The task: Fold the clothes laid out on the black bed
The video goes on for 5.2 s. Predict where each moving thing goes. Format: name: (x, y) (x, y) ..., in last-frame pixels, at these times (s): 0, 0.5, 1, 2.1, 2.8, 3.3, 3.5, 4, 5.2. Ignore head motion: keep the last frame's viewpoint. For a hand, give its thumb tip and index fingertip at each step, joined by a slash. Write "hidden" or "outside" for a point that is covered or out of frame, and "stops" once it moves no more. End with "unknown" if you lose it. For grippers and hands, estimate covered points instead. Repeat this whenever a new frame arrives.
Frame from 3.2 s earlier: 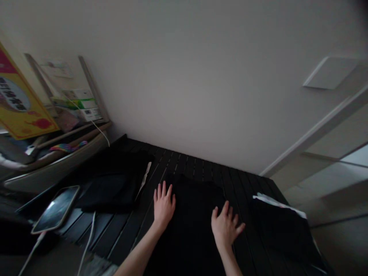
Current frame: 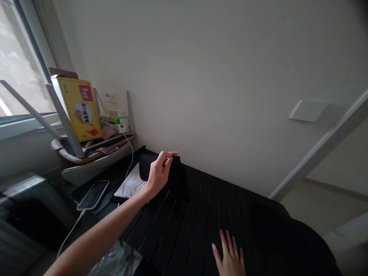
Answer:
black T-shirt with white logo: (168, 175) (208, 224) (209, 231) (198, 222) (201, 193) (195, 195) (195, 195) (195, 190) (196, 206)
left hand: (172, 159)/(173, 159) (187, 167)/(190, 167) (189, 229)/(194, 225) (154, 188)/(162, 183) (181, 167)/(182, 165) (175, 171)/(175, 170) (171, 165)/(170, 165) (174, 160)/(177, 159) (181, 209)/(186, 196)

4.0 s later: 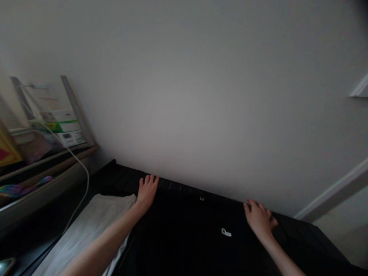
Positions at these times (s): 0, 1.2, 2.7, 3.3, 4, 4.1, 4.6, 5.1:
black T-shirt with white logo: (193, 242) outside outside outside outside outside outside outside
left hand: (154, 186)/(160, 181) outside/(176, 274) outside (143, 224)/(145, 208) (154, 215)/(161, 201) (148, 210)/(158, 197) (138, 207)/(143, 202) (166, 203)/(169, 201)
right hand: (249, 204)/(248, 200) (232, 256)/(230, 235) outside outside outside/(274, 261) outside/(284, 256) (313, 271)/(304, 259) (251, 226)/(250, 221)

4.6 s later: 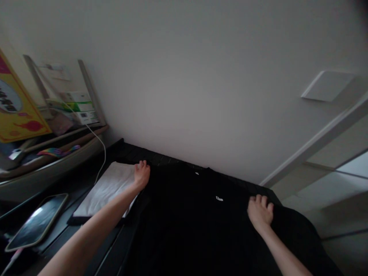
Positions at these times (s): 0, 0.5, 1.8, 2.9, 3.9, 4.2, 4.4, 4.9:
black T-shirt with white logo: (193, 222) (193, 215) (189, 229) (208, 225) (210, 244) (212, 242) (212, 244) (207, 237)
left hand: (147, 169)/(150, 167) (166, 170)/(168, 169) (143, 168)/(144, 168) (197, 192)/(197, 187) outside outside outside/(194, 254) (161, 271)/(174, 246)
right hand: (254, 203)/(252, 199) (225, 186)/(225, 184) (180, 209)/(183, 194) (218, 218)/(226, 206) (219, 204)/(212, 198) (224, 219)/(216, 204) (222, 218)/(218, 203) (205, 215)/(211, 203)

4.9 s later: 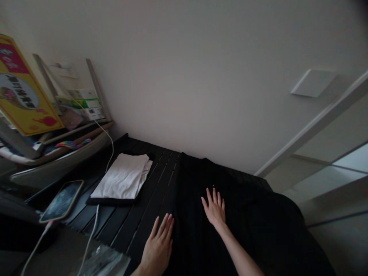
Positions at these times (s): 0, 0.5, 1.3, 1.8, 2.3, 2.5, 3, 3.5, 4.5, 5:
black T-shirt with white logo: (204, 215) (198, 209) (199, 207) (202, 211) (189, 213) (187, 217) (182, 229) (180, 234) (185, 208) (180, 225)
left hand: (167, 238)/(177, 220) (169, 211)/(170, 198) (188, 200)/(185, 187) (189, 202)/(185, 187) (182, 198)/(176, 180) (182, 199)/(179, 182) (183, 200)/(181, 185) (181, 198)/(180, 186) (176, 169)/(174, 161) (159, 251)/(175, 236)
right hand: (203, 199)/(208, 189) (203, 182)/(205, 177) (220, 180)/(224, 176) (232, 182)/(234, 183) (194, 166)/(197, 163) (190, 176)/(190, 172) (211, 250)/(209, 236) outside (179, 225)/(182, 204) (184, 270)/(181, 238)

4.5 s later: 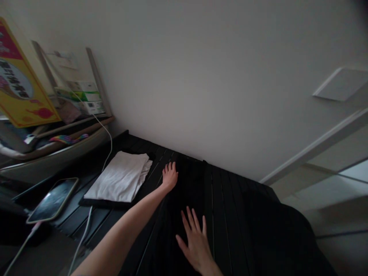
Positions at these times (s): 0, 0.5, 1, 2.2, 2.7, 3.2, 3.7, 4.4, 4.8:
black T-shirt with white logo: (184, 216) (178, 238) (175, 253) (187, 220) (190, 203) (187, 202) (186, 223) (312, 249) (304, 259)
left hand: (176, 171)/(175, 162) (153, 266)/(172, 251) outside (176, 209)/(173, 187) (182, 169)/(180, 153) (181, 184)/(181, 174) (170, 212)/(175, 198) (288, 243)/(270, 201) (222, 231)/(224, 209)
right hand: (177, 235)/(181, 212) outside/(179, 252) outside (203, 211)/(203, 205) (210, 176)/(213, 169) (195, 189)/(199, 181) (199, 214)/(195, 201) (330, 235)/(324, 216) (261, 231)/(266, 217)

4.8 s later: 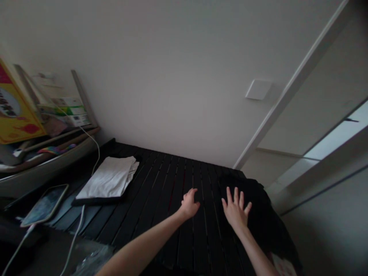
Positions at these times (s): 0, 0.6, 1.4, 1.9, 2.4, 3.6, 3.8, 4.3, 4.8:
light grey T-shirt: (109, 178) (110, 177) (163, 186) (177, 211) (178, 221) (164, 224) (163, 225) (166, 225) (166, 221)
left hand: (197, 205)/(198, 189) (122, 183)/(120, 181) (143, 153)/(140, 155) (180, 227)/(180, 196) (158, 200)/(164, 199) (139, 190)/(141, 189) (144, 210)/(146, 199) (131, 201)/(139, 197) (143, 177)/(145, 176)
right hand: (226, 200)/(229, 190) (184, 205)/(191, 194) (183, 206)/(193, 192) (185, 209)/(181, 202) (177, 204)/(174, 201) (187, 211)/(184, 209) (195, 204)/(187, 197) (204, 208)/(196, 201) (209, 188)/(205, 189)

